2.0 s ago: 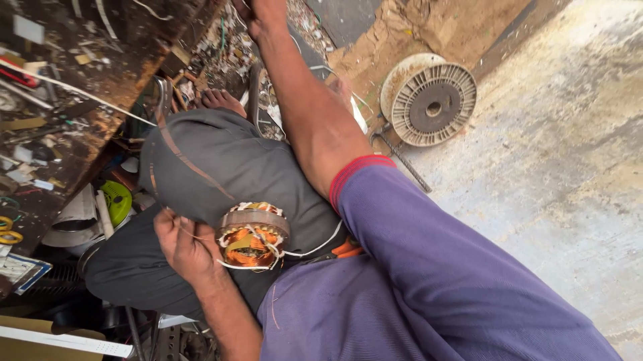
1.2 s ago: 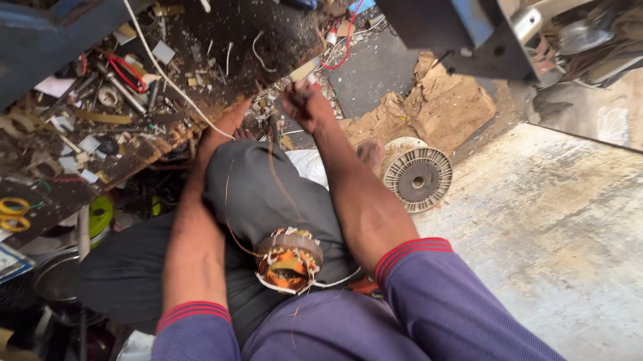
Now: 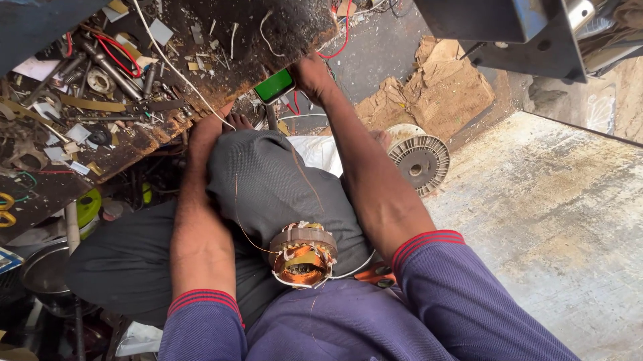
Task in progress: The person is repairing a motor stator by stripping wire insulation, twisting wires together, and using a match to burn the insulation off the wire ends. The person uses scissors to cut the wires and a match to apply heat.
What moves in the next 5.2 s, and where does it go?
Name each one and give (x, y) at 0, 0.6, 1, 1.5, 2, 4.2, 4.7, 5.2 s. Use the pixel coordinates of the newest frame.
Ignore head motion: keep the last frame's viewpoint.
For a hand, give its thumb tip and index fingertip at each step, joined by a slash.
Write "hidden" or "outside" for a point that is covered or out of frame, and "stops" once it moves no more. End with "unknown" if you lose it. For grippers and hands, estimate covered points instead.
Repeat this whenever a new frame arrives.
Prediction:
copper-wound motor stator: (302, 255) (302, 255) (302, 255) (302, 255) (302, 255) (302, 255) (302, 255) (273, 331)
smartphone: (274, 85) (281, 74) (280, 73) (268, 92) (247, 95) hidden hidden hidden
left hand: (226, 116)/(229, 104) (240, 112)/(245, 93) (248, 109)/(251, 94) (245, 113)/(242, 102) (235, 116)/(225, 109) outside outside outside
right hand: (290, 65)/(288, 67) (286, 66)/(283, 67) (288, 77)/(291, 75) (285, 85)/(278, 78) (276, 88)/(274, 96) unknown

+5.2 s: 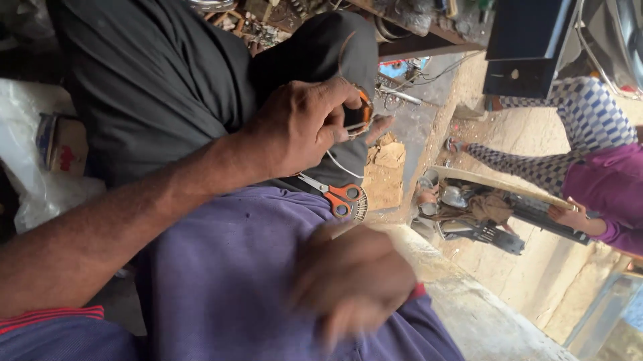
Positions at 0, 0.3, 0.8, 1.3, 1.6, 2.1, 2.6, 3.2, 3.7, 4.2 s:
copper-wound motor stator: (356, 110) (358, 87) stops
short white insulation sleeve: (344, 231) (377, 204) (377, 192) (378, 182) (378, 177) (381, 174) (377, 171) (378, 153) (381, 155) hidden
left hand: (345, 127)/(356, 104) (365, 193)/(367, 185) (330, 151)/(324, 139) (360, 153)/(370, 142) (372, 157)/(370, 153) (372, 160)/(366, 157) (373, 157)/(362, 163) (376, 155)/(367, 153) (378, 153)/(368, 146) (370, 154)/(356, 153)
right hand: (318, 284)/(309, 270) (370, 206)/(372, 192) (354, 157)/(365, 140) (383, 165)/(385, 159) (394, 164)/(392, 159) (395, 161)/(393, 156) (397, 158)/(394, 151) (389, 152)/(395, 139) (383, 163)/(391, 141) (371, 159)/(374, 150)

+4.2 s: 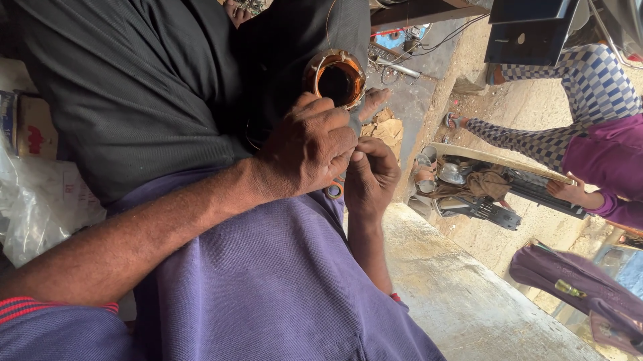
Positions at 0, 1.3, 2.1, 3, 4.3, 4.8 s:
short white insulation sleeve: hidden hidden (356, 147) (373, 147) stops
right hand: (357, 154)/(360, 145) (354, 154)/(358, 142) (358, 151)/(365, 138) (366, 150)/(365, 137) (379, 144)/(373, 135) (376, 145)/(372, 136)

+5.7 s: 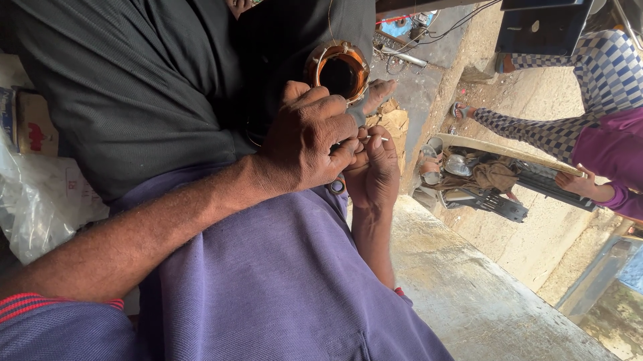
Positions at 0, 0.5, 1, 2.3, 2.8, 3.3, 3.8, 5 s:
copper-wound motor stator: (338, 71) (338, 71) (338, 71) (338, 71) (338, 71) (337, 66) (337, 72) (324, 78)
short white insulation sleeve: (377, 138) (377, 138) (377, 138) (381, 135) (372, 138) hidden hidden (336, 118)
left hand: (356, 141)/(342, 142) (357, 140)/(345, 139) (360, 141)/(349, 138) (361, 141)/(362, 128) (362, 140)/(361, 131) (350, 129)/(353, 127) (347, 123)/(355, 106) (321, 110)/(303, 112)
right hand: (377, 141)/(372, 130) (378, 141)/(372, 130) (377, 139)/(372, 130) (382, 137)/(377, 126) (398, 145)/(379, 127) (396, 146)/(384, 144) (393, 159)/(379, 159) (406, 122)/(411, 119)

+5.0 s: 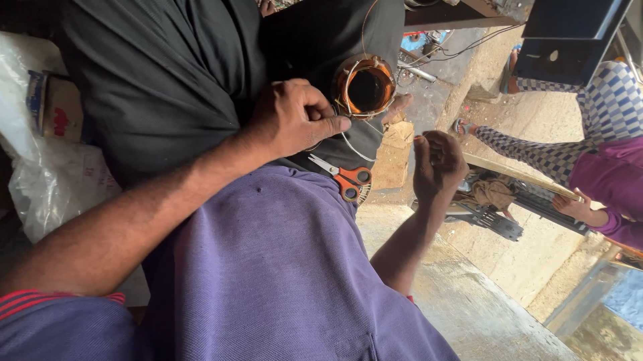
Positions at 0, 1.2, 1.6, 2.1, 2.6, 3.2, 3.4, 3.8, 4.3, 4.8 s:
smartphone: hidden hidden hidden (58, 258) (76, 135) (44, 127) (33, 121) (62, 135) (89, 113) (89, 113)
left hand: (339, 118)/(322, 119) (266, 139)/(261, 132) (255, 125)/(243, 105) outside/(79, 129) outside/(21, 70) (65, 134)/outside (73, 131)/outside (86, 138)/outside (310, 40)/(323, 31) (346, 57)/(371, 45)
right hand: (421, 137)/(426, 134) (305, 357)/outside outside (165, 161)/(138, 212) (122, 174)/(107, 148) (187, 202)/(168, 157) (309, 168)/(304, 149) (360, 77)/(369, 57) (382, 65)/(398, 55) (366, 107)/(395, 98)

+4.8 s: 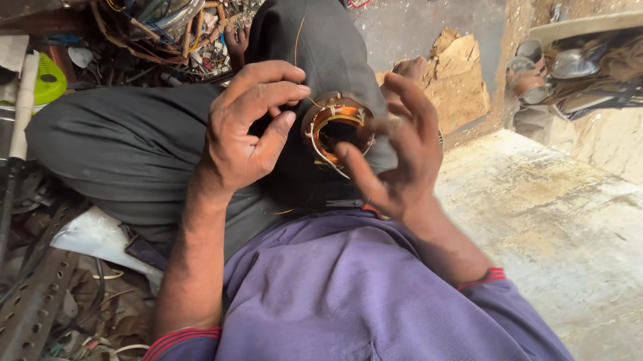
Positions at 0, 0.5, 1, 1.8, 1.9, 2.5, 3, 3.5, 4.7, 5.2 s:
copper-wound motor stator: (338, 127) (349, 133) (353, 128) (363, 106) (361, 108) (360, 109) (352, 112) (355, 110) (355, 118) (355, 115)
left hand: (290, 109)/(301, 89) (313, 139)/(312, 123) (321, 140)/(324, 129) (345, 146)/(344, 136) (347, 144)/(347, 137) (356, 142)/(355, 133) (369, 144)/(373, 137) (384, 148)/(371, 136) (337, 150)/(331, 135) (339, 147)/(332, 140)
right hand: (338, 145)/(361, 122) (353, 122)/(327, 99) (356, 118)/(334, 93) (359, 148)/(371, 137) (359, 148)/(371, 138) (364, 154)/(376, 146) (388, 148)/(385, 129) (388, 140)/(388, 130) (382, 152)/(382, 142) (378, 157)/(380, 147)

